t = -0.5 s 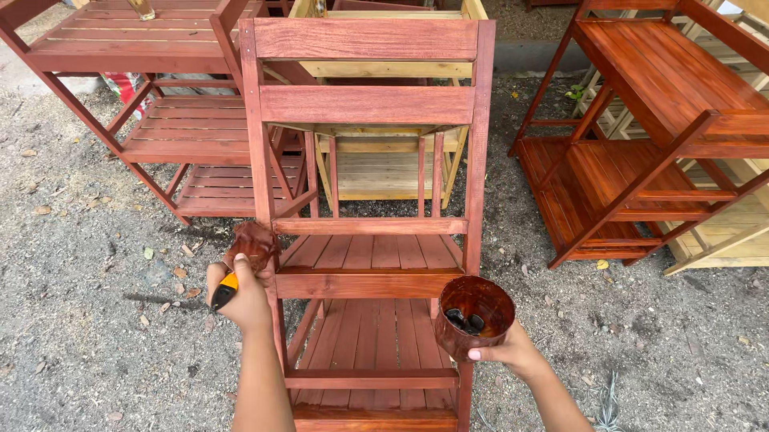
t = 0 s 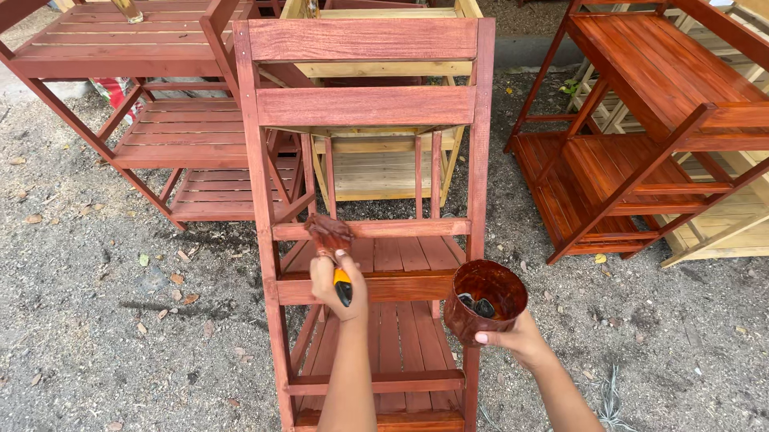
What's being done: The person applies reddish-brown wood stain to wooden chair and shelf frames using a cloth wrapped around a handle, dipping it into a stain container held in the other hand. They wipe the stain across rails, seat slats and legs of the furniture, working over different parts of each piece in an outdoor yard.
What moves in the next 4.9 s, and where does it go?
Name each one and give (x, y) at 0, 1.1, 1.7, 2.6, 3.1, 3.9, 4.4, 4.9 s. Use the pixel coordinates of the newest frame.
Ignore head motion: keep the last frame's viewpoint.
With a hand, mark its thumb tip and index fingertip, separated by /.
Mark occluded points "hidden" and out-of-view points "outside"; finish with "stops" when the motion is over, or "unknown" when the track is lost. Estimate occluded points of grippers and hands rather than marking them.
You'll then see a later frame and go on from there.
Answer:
cloth-wrapped brush with yellow and black handle: (334, 252) (348, 252) (451, 246) (430, 253) (413, 253) (390, 200) (467, 214) (518, 298)
reddish-brown plastic stain container: (484, 304) (525, 300) (544, 299) (547, 297) (539, 290) (484, 317) (496, 280) (495, 315)
left hand: (338, 254)/(340, 262) (358, 253)/(356, 262) (463, 256)/(458, 256) (446, 259)/(441, 262) (427, 264)/(421, 264) (388, 184)/(380, 194) (458, 228)/(463, 207) (508, 300)/(514, 298)
right hand: (479, 336)/(485, 288) (511, 328)/(522, 288) (529, 325)/(544, 288) (532, 323)/(547, 283) (524, 318)/(536, 278) (485, 351)/(483, 300) (473, 305)/(513, 259) (469, 323)/(497, 284)

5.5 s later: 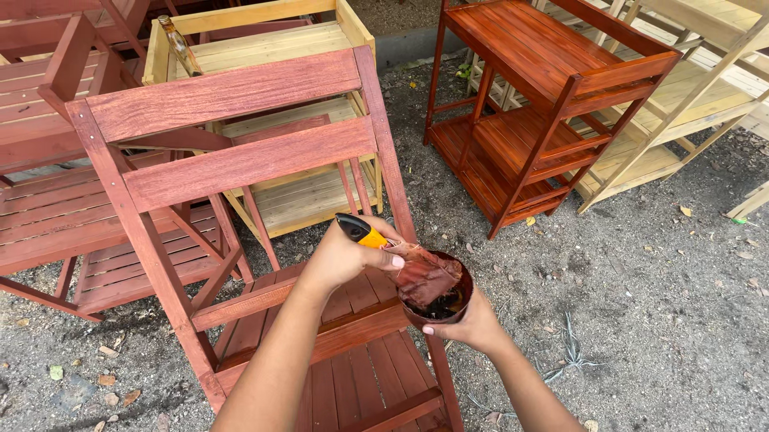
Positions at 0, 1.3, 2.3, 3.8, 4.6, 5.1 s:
cloth-wrapped brush with yellow and black handle: (402, 258) (357, 215) (356, 222) (358, 203) (369, 215) (364, 246)
reddish-brown plastic stain container: (436, 298) (466, 266) (439, 324) (408, 310) (422, 318) (406, 312)
left hand: (398, 265)/(401, 246) (354, 206)/(355, 205) (357, 208)/(358, 213) (351, 190)/(356, 194) (378, 220)/(377, 208) (358, 265)/(361, 250)
right hand: (426, 330)/(443, 275) (451, 298)/(468, 254) (442, 364)/(438, 303) (411, 348)/(410, 289) (428, 355)/(421, 297) (414, 349)/(403, 299)

